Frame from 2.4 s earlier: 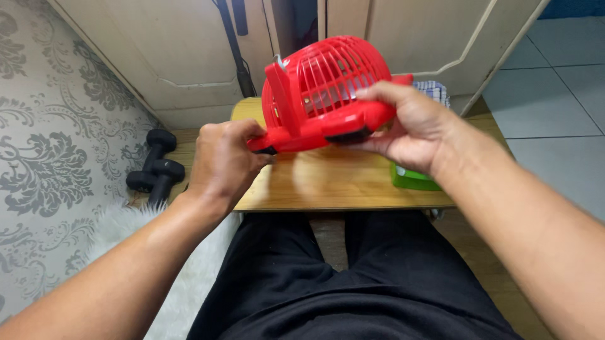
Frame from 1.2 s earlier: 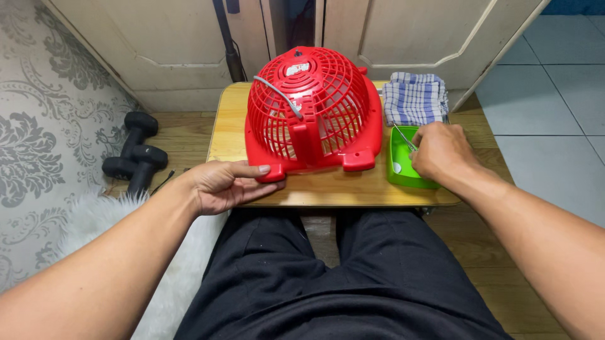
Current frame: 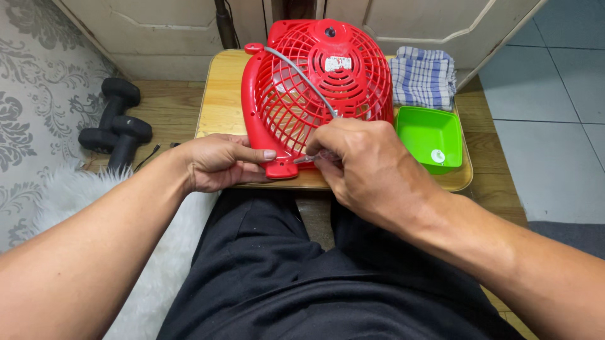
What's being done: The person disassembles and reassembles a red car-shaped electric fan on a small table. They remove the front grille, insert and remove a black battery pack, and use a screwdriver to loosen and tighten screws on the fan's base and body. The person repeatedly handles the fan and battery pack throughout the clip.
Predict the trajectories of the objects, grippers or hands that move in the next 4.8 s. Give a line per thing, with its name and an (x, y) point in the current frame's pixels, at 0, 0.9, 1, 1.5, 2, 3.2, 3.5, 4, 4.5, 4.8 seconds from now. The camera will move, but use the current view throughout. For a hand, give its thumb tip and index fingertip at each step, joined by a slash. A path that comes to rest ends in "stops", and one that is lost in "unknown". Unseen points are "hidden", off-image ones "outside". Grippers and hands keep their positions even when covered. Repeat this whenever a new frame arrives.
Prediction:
red electric fan: (317, 96) (312, 92) (312, 92) (313, 89) stops
small clear-handled screwdriver: (310, 159) (288, 155) (286, 154) hidden hidden hidden hidden hidden hidden hidden
gray power cord: (302, 76) (293, 67) (293, 66) (298, 68) (295, 66) (290, 61) stops
right hand: (316, 157)/(314, 151) (291, 155)/(293, 141) (293, 151)/(289, 139) (280, 161)/(272, 136) (263, 172)/(254, 150) (280, 152)/(291, 142) (276, 150)/(283, 143) (284, 153)/(286, 145) (281, 156)/(280, 145) (282, 160)/(283, 143)

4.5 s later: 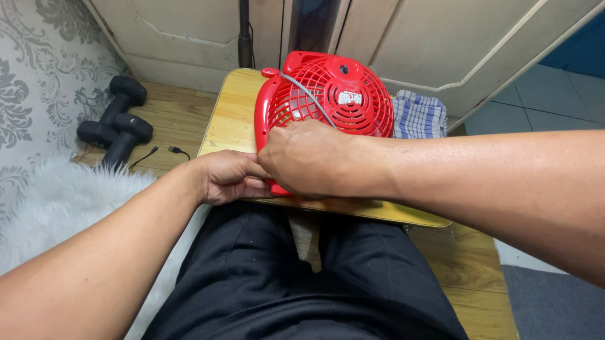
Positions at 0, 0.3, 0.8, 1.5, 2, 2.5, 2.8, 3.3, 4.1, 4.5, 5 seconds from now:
right hand: (293, 178)/(293, 168) (294, 182)/(296, 167) (296, 180)/(304, 167) (310, 186)/(308, 166) (301, 183)/(308, 171) (290, 186)/(290, 179) (305, 196)/(292, 174) (302, 178)/(312, 162) (301, 188)/(306, 178) (295, 187)/(288, 177) (285, 191)/(296, 169)

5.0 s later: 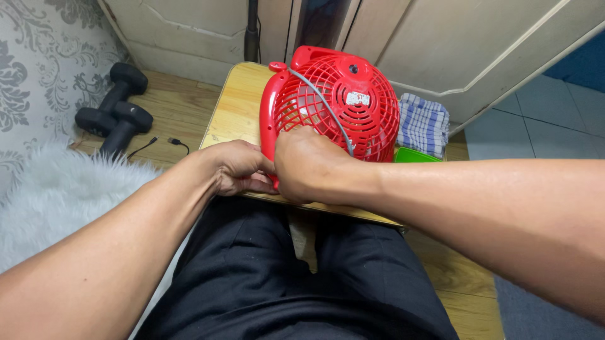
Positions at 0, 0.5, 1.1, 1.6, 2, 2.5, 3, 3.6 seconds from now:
red electric fan: (328, 117) (324, 117) (331, 130) (347, 136) (345, 134) (342, 138) stops
small clear-handled screwdriver: hidden (295, 143) (441, 164) (419, 176) (427, 174) (440, 171) stops
gray power cord: (323, 99) (311, 80) (304, 96) (314, 102) (303, 100) (319, 85) (271, 54) (208, 124)
left hand: (282, 171)/(288, 165) (282, 161)/(288, 160) (251, 135)/(256, 136) (323, 95)/(304, 103) (313, 87)/(307, 106) (323, 71)/(328, 69) (278, 22)/(277, 24) (202, 125)/(205, 117)
right hand: (290, 190)/(301, 168) (302, 144)/(309, 150) (434, 162)/(438, 158) (415, 172)/(426, 164) (401, 144)/(413, 108) (331, 173)/(370, 88) (331, 172)/(375, 86) (321, 168)/(372, 84)

